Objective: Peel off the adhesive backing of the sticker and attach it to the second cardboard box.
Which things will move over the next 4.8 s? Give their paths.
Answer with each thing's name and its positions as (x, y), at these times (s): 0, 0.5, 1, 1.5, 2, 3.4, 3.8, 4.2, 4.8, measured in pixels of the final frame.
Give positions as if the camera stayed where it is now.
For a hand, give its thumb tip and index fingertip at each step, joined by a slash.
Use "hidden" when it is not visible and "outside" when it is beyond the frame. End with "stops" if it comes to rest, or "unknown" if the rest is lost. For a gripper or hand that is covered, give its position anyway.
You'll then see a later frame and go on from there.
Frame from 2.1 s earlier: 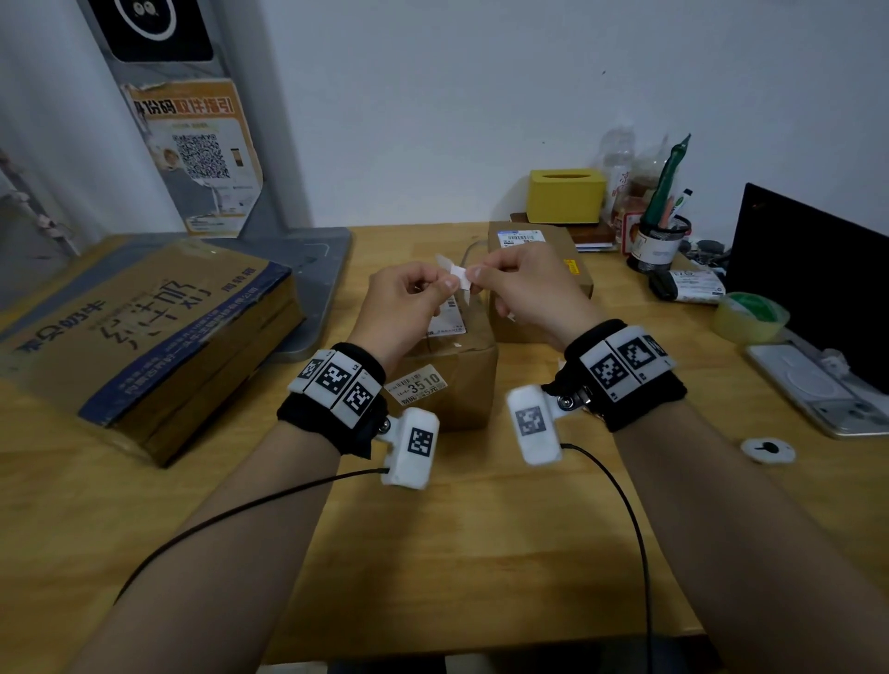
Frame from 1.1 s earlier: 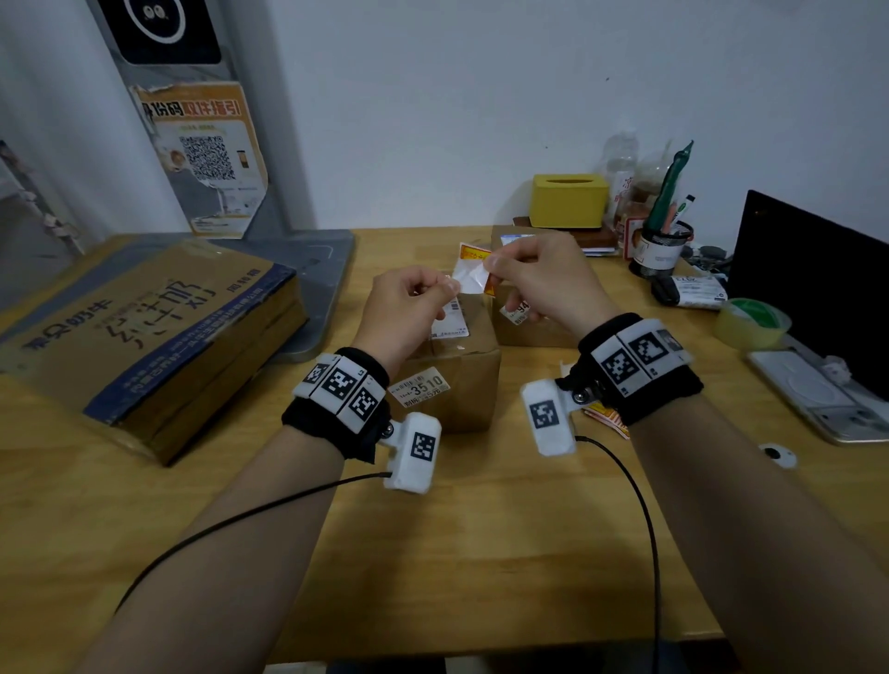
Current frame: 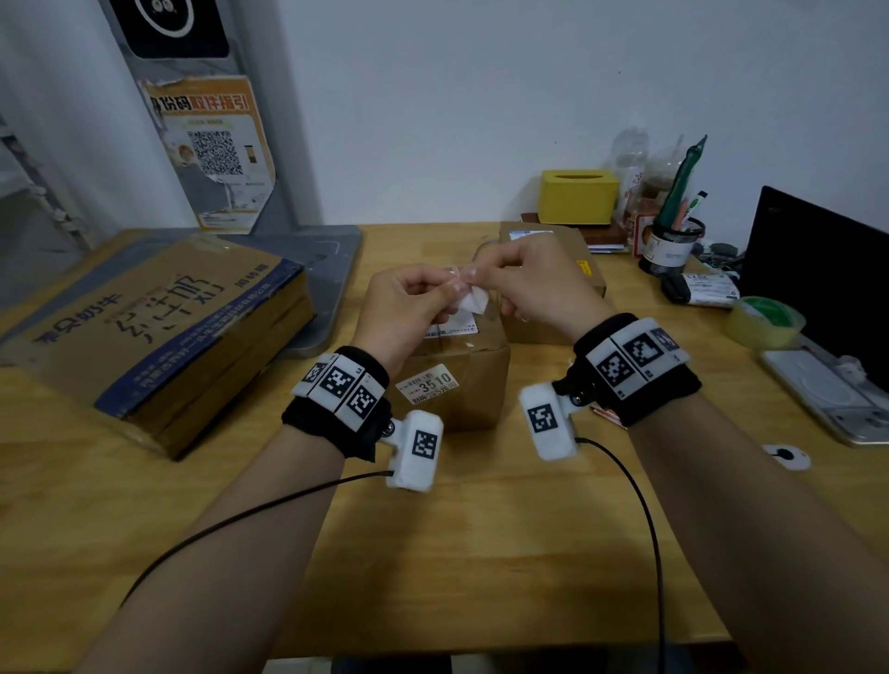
yellow and red fragile sticker: (468, 295) (469, 286) (468, 279) (465, 279) (468, 296) (470, 288) (469, 285) (461, 284) (547, 288)
white sticker backing paper: (474, 299) (474, 289) (471, 280) (470, 282) (473, 300) (474, 286) (495, 257) (504, 244) (612, 237)
left hand: (461, 285)/(458, 287) (461, 281)/(460, 285) (456, 274)/(455, 282) (453, 266)/(460, 273) (451, 280)/(457, 282) (456, 271)/(459, 281) (454, 274)/(456, 287) (443, 275)/(443, 289) (529, 277)/(529, 282)
right hand: (465, 269)/(467, 279) (475, 258)/(474, 271) (485, 252)/(479, 265) (474, 255)/(470, 266) (456, 264)/(463, 274) (473, 254)/(473, 265) (514, 241)/(508, 259) (531, 235)/(522, 242) (635, 232)/(629, 234)

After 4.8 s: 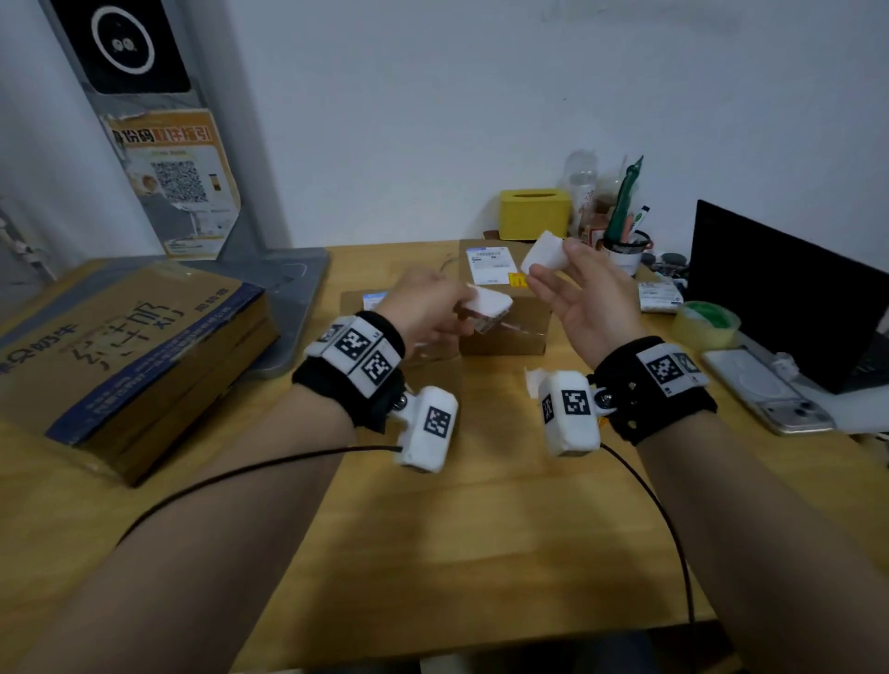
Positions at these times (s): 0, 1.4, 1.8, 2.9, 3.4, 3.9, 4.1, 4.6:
yellow and red fragile sticker: (488, 302) (401, 309) (418, 283) (417, 281) (419, 300) (418, 297) (422, 290) (440, 262)
white sticker backing paper: (543, 253) (523, 381) stops
left hand: (470, 292)/(471, 297) (397, 256)/(402, 279) (415, 261)/(403, 285) (411, 277)/(401, 276) (406, 279)/(402, 291) (410, 287)/(404, 290) (412, 285)/(404, 274) (446, 273)/(448, 266)
right hand: (564, 247)/(560, 249) (417, 319)/(433, 299) (413, 304)/(423, 293) (424, 270)/(434, 300) (433, 297)/(436, 322) (442, 284)/(445, 301) (444, 281)/(447, 291) (461, 260)/(463, 274)

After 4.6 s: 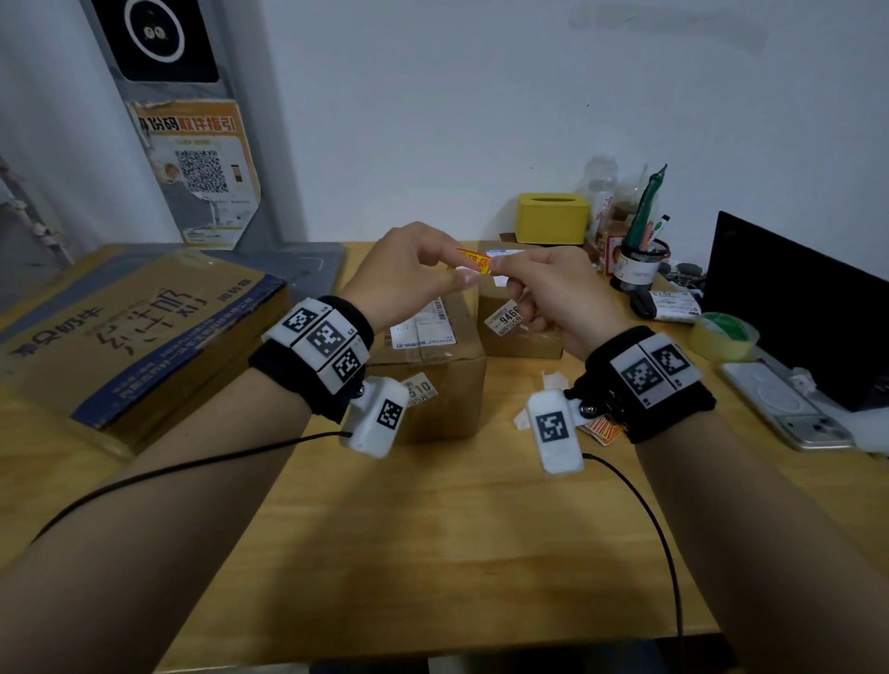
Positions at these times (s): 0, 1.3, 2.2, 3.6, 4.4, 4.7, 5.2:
yellow and red fragile sticker: (472, 261) (478, 264) (483, 268) (470, 271) (454, 285) (454, 289) (456, 296)
left hand: (479, 273)/(481, 265) (472, 265)/(477, 263) (474, 271)/(479, 268) (468, 266)/(479, 265) (462, 261)/(469, 267) (461, 266)/(467, 272) (459, 273)/(459, 279)
right hand: (494, 260)/(493, 274) (486, 264)/(488, 278) (491, 270)/(495, 279) (483, 268)/(480, 272) (485, 270)/(481, 276) (487, 276)/(486, 287) (495, 286)/(491, 297)

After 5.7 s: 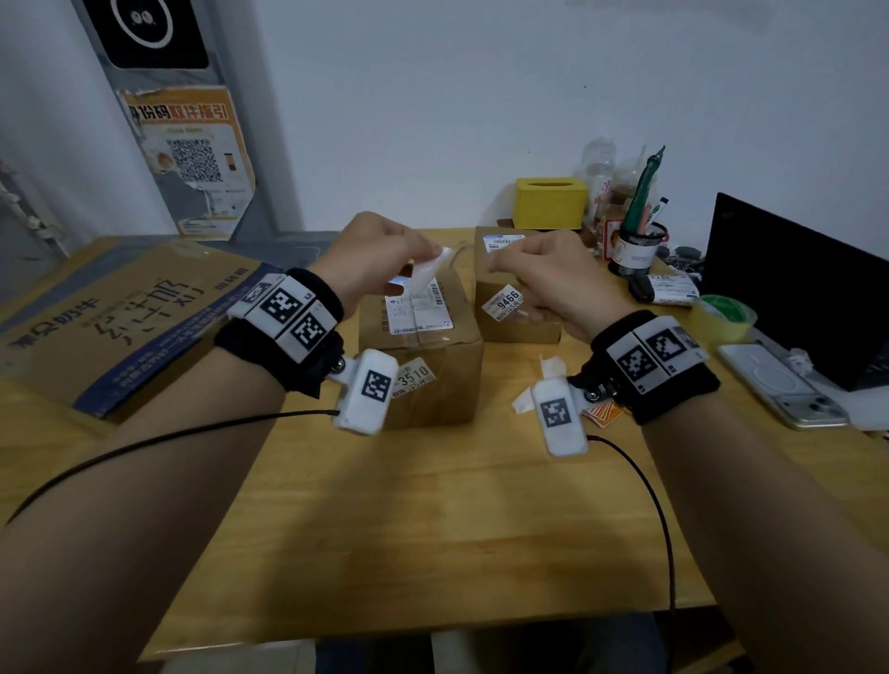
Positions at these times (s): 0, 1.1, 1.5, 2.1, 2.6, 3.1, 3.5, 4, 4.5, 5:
yellow and red fragile sticker: (426, 270) (447, 279) (443, 275) (445, 272) (442, 274) (419, 280) (416, 288) (415, 291) (424, 262) (444, 266)
left hand: (437, 247)/(438, 255) (461, 255)/(465, 263) (457, 249)/(459, 257) (455, 249)/(459, 256) (444, 252)/(450, 259) (418, 259)/(420, 269) (418, 268)/(424, 276) (418, 272)/(425, 278) (429, 259)/(429, 262) (443, 278)/(438, 273)
right hand: (486, 258)/(490, 277) (477, 240)/(476, 270) (481, 249)/(474, 269) (484, 251)/(475, 263) (472, 267)/(473, 251) (444, 270)/(442, 256) (447, 272)/(444, 264) (443, 284)/(442, 279) (441, 261)/(454, 286) (464, 267)/(466, 284)

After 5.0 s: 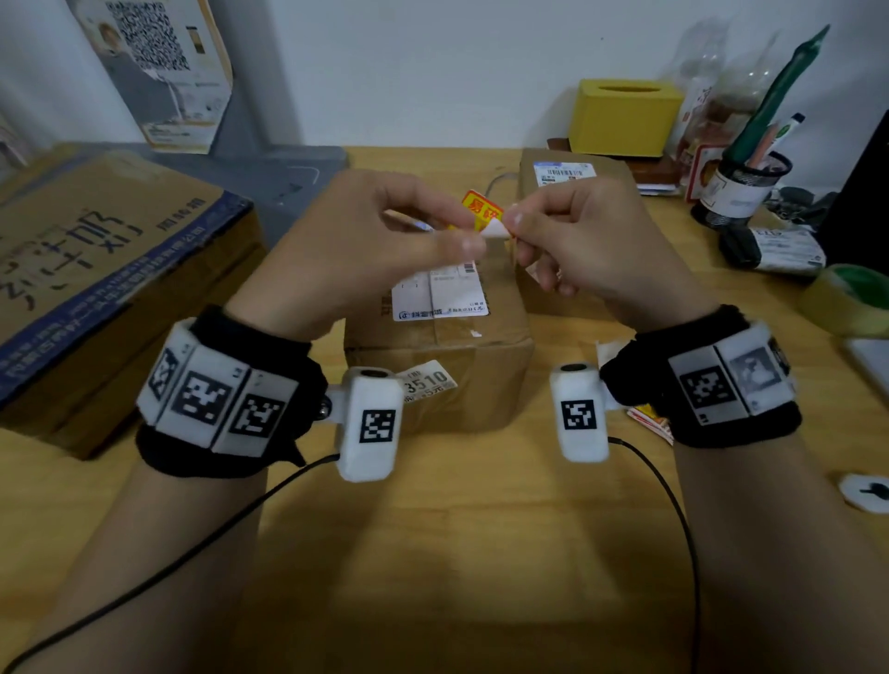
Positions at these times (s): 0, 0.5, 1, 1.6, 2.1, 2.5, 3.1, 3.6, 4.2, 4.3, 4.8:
yellow and red fragile sticker: (482, 214) (449, 225) (462, 240) (441, 223) (446, 245) (470, 270) (476, 296) (474, 301) (473, 299) (474, 299) (477, 311)
left hand: (481, 238)/(473, 227) (457, 230)/(460, 232) (472, 233)/(465, 228) (447, 229)/(449, 226) (449, 213)/(436, 232) (450, 234)/(446, 253) (470, 269)/(447, 277) (463, 284)/(445, 282) (472, 314)/(431, 259) (466, 319)/(424, 260) (454, 323)/(424, 258)
right hand: (513, 215)/(512, 240) (487, 212)/(486, 228) (494, 212)/(497, 227) (575, 237)/(554, 236) (465, 236)/(480, 282) (485, 259)/(527, 293) (483, 281)/(515, 312) (480, 296)/(517, 313) (475, 308)/(513, 278) (469, 310)/(513, 273) (428, 293)/(481, 287)

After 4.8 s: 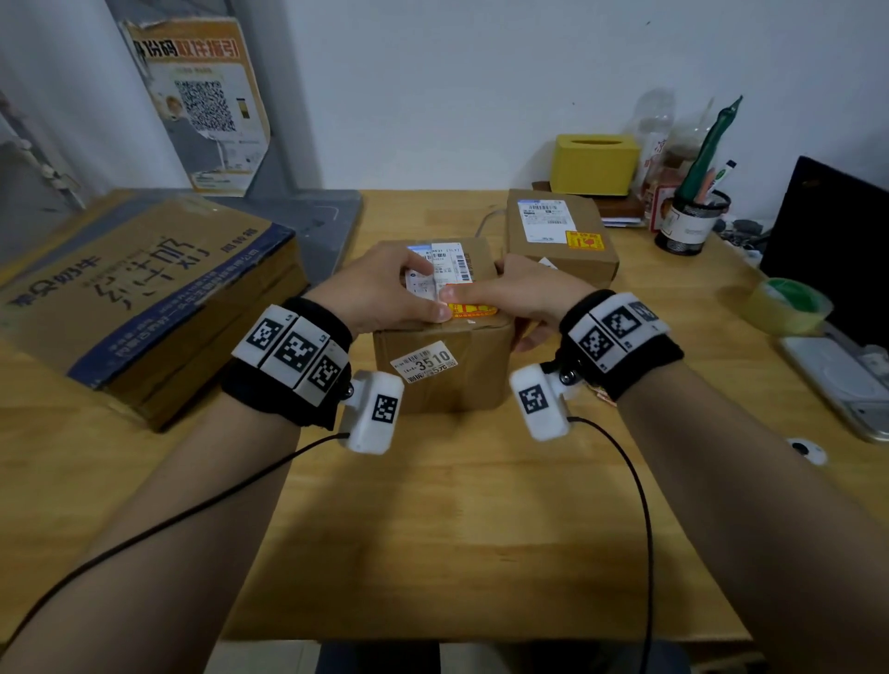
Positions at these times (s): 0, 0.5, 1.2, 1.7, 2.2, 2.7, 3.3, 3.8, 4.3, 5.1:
left hand: (454, 315)/(431, 269) (453, 315)/(447, 273) (454, 307)/(460, 280) (459, 300)/(461, 284) (458, 312)/(454, 282) (427, 308)/(402, 271) (427, 305)/(445, 279) (428, 306)/(443, 282) (431, 301)/(444, 278) (425, 290)/(439, 273)
right hand: (434, 291)/(475, 292) (452, 289)/(478, 296) (470, 292)/(480, 300) (462, 284)/(478, 300) (481, 313)/(473, 307) (490, 316)/(484, 296) (475, 298)/(437, 286) (472, 298)/(437, 288) (471, 294)/(436, 280) (439, 343)/(443, 284)

